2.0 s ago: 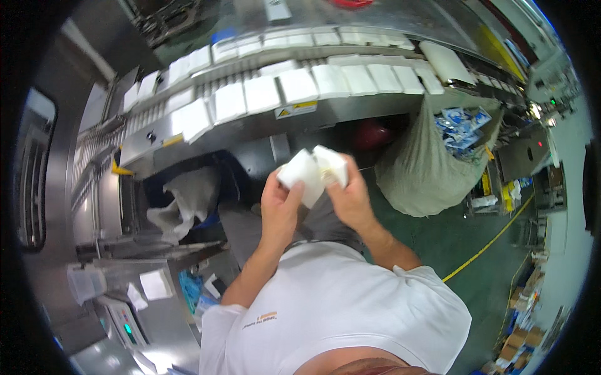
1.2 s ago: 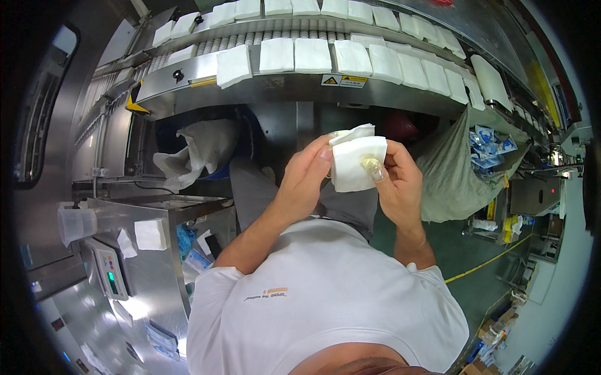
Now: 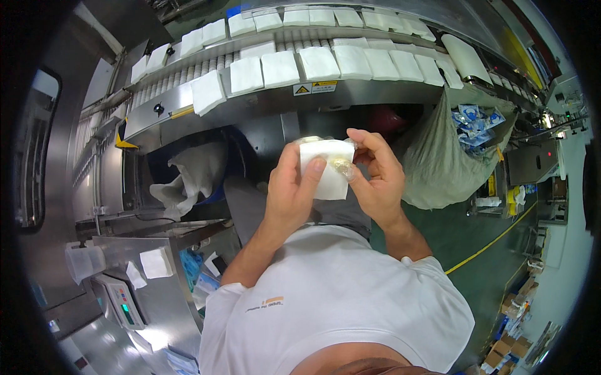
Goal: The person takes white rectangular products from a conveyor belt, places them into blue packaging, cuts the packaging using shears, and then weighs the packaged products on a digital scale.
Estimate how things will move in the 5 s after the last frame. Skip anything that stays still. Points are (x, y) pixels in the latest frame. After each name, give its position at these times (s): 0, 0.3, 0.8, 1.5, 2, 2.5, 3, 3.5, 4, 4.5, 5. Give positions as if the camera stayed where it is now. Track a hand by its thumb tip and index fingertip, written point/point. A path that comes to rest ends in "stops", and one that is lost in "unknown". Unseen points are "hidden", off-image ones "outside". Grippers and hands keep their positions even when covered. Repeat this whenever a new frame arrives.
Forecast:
white folded wipe stack: (327, 168) (326, 175) (316, 161) (360, 80) (380, 15) (359, 16) hidden hidden hidden hidden hidden
blue wipe packet: (184, 360) hidden hidden hidden hidden hidden hidden (175, 369) (165, 353) (252, 212) (270, 168)
left hand: (327, 167)/(320, 147) (327, 188)/(315, 158) (309, 170)/(301, 150) (286, 163)/(284, 144) (259, 192)/(259, 186) (257, 198)/(255, 191) (219, 220)/(210, 211) (181, 332)/(179, 344) (169, 347)/(166, 359) (254, 226)/(229, 197) (287, 185)/(275, 167)
right hand: (343, 167)/(350, 134) (337, 181)/(341, 138) (329, 161)/(326, 148) (374, 81)/(370, 72) (390, 16)/(389, 12) (369, 22)/(371, 17) (325, 125)/(316, 114) (283, 176)/(269, 173) (260, 207)/(243, 201) (260, 202)/(273, 199) (295, 183)/(307, 179)

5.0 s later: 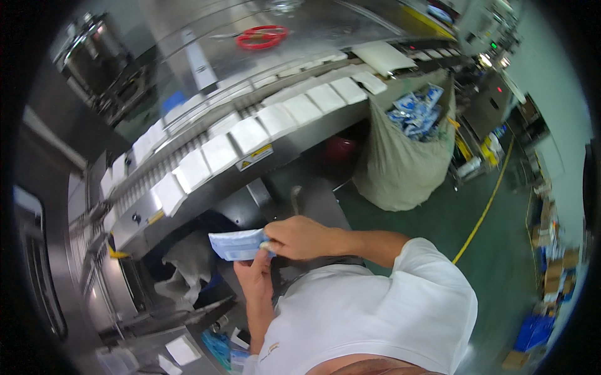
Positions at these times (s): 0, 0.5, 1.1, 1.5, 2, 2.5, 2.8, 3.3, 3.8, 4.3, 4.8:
blue wipe packet: (239, 245) (246, 232) (223, 235) (210, 230) (218, 237) (251, 241) (240, 240) (264, 246) (233, 254) (242, 250) (257, 246)
red-handled shears: (260, 37) (270, 30) (340, 43) (322, 223) (338, 174) (255, 36) (263, 42) stops
white folded wipe stack: hidden hidden hidden hidden hidden hidden hidden hidden (215, 235) (250, 237) (264, 234)
left hand: (264, 251)/(249, 239) (274, 245)/(255, 230) (253, 248)/(232, 232) (237, 242)/(217, 228) (242, 248)/(223, 236) (271, 258)/(253, 236) (253, 259)/(251, 239) (253, 249)/(244, 222) (193, 231)/(199, 230) (229, 230)/(224, 229) (234, 230)/(232, 226)
right hand: (268, 248)/(277, 240) (275, 20)/(272, 12) (331, 76)/(325, 38) (328, 245)/(319, 224) (339, 187)/(333, 165) (256, 29)/(255, 25) (272, 230)/(243, 228) (283, 223)/(272, 222) (290, 250)/(282, 248) (285, 233)/(274, 211) (279, 228)/(278, 225)

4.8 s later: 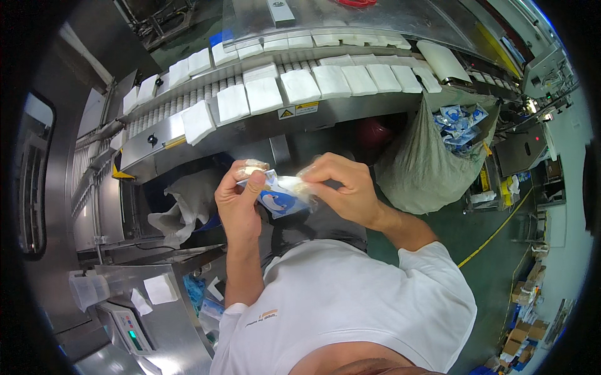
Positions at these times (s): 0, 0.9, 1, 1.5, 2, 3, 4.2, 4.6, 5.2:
blue wipe packet: (282, 197) (296, 216) (298, 223) (294, 229) (286, 225) (290, 235) (254, 226) (321, 193) hidden
white folded wipe stack: (293, 186) (348, 141) (340, 149) (321, 186) (301, 175) (319, 183) (322, 30) hidden hidden
left hand: (262, 173)/(261, 168) (302, 182)/(295, 172) (319, 186)/(308, 161) (314, 202)/(310, 181) (288, 185)/(290, 168) (311, 193)/(305, 182) (254, 188)/(244, 179) (321, 160)/(310, 146) (162, 239)/(153, 234)
right hand: (310, 185)/(311, 181) (373, 137)/(360, 132) (363, 144)/(352, 140) (341, 192)/(337, 170) (343, 198)/(341, 159) (339, 185)/(333, 166) (328, 34)/(331, 29) (333, 214)/(330, 199) (447, 102)/(450, 95)

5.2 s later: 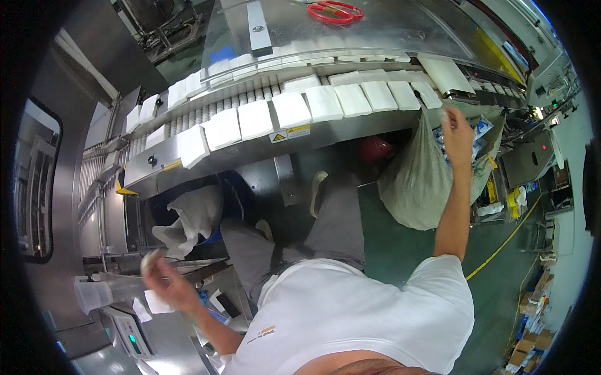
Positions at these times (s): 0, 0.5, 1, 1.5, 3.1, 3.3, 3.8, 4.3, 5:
blue wipe packet: hidden outside outside (201, 268) (240, 222) (221, 214) (222, 188) (229, 199) (254, 216)
red-handled shears: (333, 12) (333, 12) (333, 12) (333, 12) (329, 11) (351, 3) (333, 231) (372, 190) (320, 19)
left hand: (161, 262)/(153, 257) outside outside (220, 276)/(175, 268) (267, 245)/(246, 223) (251, 234)/(228, 215) (252, 212)/(233, 196) (254, 221)/(239, 207) (264, 240)/(260, 224)
right hand: (445, 117)/(448, 108) (323, 154)/(314, 148) (285, 174)/(277, 171) (230, 264)/(215, 251) (329, 12)/(339, 0) (348, 17)/(353, 1) (332, 255)/(330, 229) (378, 202)/(370, 182) (275, 103)/(268, 79)

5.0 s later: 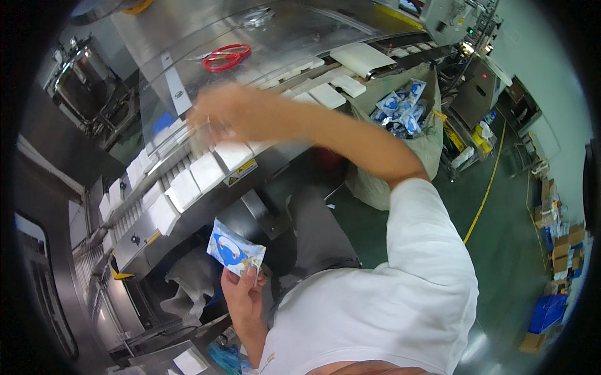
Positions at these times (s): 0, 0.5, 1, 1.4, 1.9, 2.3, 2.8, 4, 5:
blue wipe packet: (236, 250) (258, 238) (266, 253) (253, 248) (239, 245) (247, 247) (247, 245) (257, 270) (265, 277)
white folded wipe stack: hidden hidden hidden (249, 235) (244, 234) (248, 234) (252, 233) (263, 213) (272, 215)
left hand: (251, 268)/(244, 255) (257, 263)/(260, 247) (260, 240)/(260, 238) (223, 231)/(228, 230) (211, 232)/(216, 230) (216, 235)/(225, 229) (214, 234)/(221, 228) (253, 234)/(255, 221) (268, 246)/(264, 222)
right hand: (213, 147)/(202, 129) (288, 246)/(281, 242) (283, 245)/(271, 235) (279, 248)/(268, 247) (289, 231)/(272, 216) (258, 240)/(247, 230) (263, 233)/(256, 230) (282, 198)/(275, 192) (288, 189)/(280, 189)

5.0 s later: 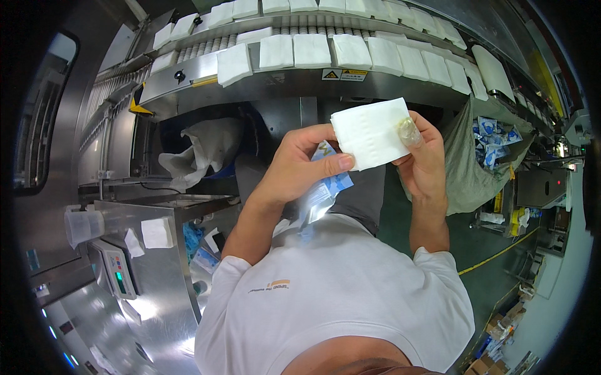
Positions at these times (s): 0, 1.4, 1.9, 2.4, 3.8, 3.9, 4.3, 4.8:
blue wipe packet: (321, 191) (325, 186) (363, 172) (495, 123) hidden hidden hidden hidden
white folded wipe stack: (372, 134) (363, 151) (378, 105) (373, 127) (369, 145) (369, 146) (374, 157) (373, 157)
left hand: (353, 163)/(356, 135) (361, 150)/(363, 144) (370, 106)/(378, 107) (363, 115)/(375, 128) (333, 110)/(382, 123) (328, 111)/(385, 125) (349, 121)/(393, 138) (376, 151)/(384, 139)
right hand: (405, 123)/(391, 116) (387, 143)/(392, 120) (370, 194)/(372, 181) (514, 139)/(520, 135) (398, 140)/(393, 134) (405, 128)/(400, 124) (437, 71)/(428, 65) (443, 72)/(438, 64)

